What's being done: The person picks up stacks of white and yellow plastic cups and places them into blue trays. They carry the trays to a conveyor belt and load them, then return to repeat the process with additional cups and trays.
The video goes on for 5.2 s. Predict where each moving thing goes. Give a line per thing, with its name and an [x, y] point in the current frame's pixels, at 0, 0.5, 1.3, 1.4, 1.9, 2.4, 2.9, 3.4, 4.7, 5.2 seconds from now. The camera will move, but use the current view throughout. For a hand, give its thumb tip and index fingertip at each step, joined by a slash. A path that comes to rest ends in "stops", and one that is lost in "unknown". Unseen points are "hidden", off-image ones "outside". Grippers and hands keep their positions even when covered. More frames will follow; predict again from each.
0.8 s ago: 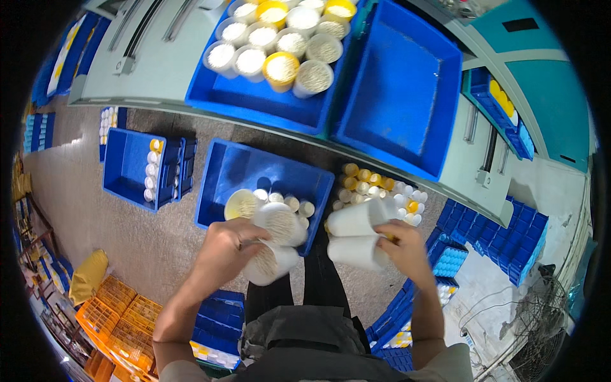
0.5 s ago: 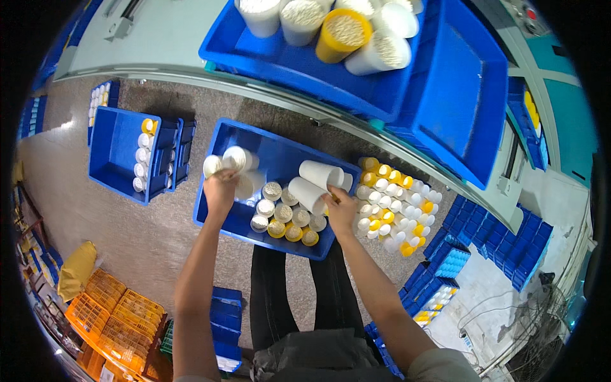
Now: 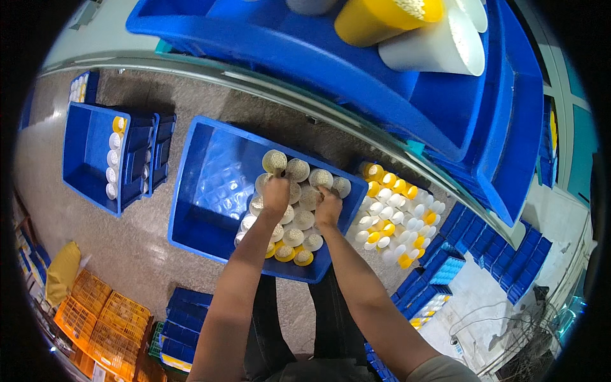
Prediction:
bunch of one yellow and two translucent cups: [415, 29] [415, 29] [406, 381] [322, 362] [223, 212] [227, 212] [216, 225] stops
bunch of three white filled cups: hidden hidden [566, 146] [541, 191] [233, 172] [242, 175] [227, 185] [227, 185] hidden hidden
left hand: [281, 184]/[285, 177] [447, 97]/[467, 71] outside/[472, 380] outside/[355, 374] [232, 224]/[233, 217] [236, 226]/[238, 219] [247, 248]/[245, 240] [263, 235]/[261, 223] [212, 158]/[193, 129] outside
right hand: [316, 195]/[319, 186] [478, 193]/[470, 171] unknown

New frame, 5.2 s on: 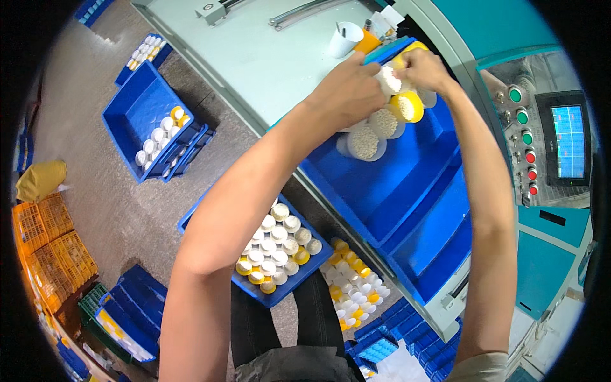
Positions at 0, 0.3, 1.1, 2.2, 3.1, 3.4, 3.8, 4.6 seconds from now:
bunch of translucent filled cups: [368, 100] [305, 112] [184, 266] [214, 218] hidden hidden hidden hidden
bunch of two yellow cups and one translucent cup: [405, 65] [413, 95] [226, 192] [227, 188] [227, 188] [227, 188] [227, 188] hidden
pair of translucent filled cups: [370, 137] [370, 137] [370, 137] [370, 137] [381, 136] [280, 251] [209, 232] [197, 223]
bunch of one yellow and two white cups: [412, 101] [412, 101] [412, 101] [412, 101] [417, 94] [410, 226] [252, 226] [228, 191]
left hand: [363, 100]/[360, 102] [264, 180]/[269, 158] [178, 278]/[179, 270] [207, 226]/[207, 226] [375, 132]/[374, 131] [264, 278]/[267, 268] [207, 240]/[208, 238] [265, 239]/[266, 225]
right hand: [395, 75]/[407, 71] [425, 109]/[445, 101] [229, 199]/[236, 196] [223, 238]/[225, 233] [411, 99]/[420, 96] [430, 249]/[430, 226] [261, 239]/[268, 231] [280, 248]/[284, 241]

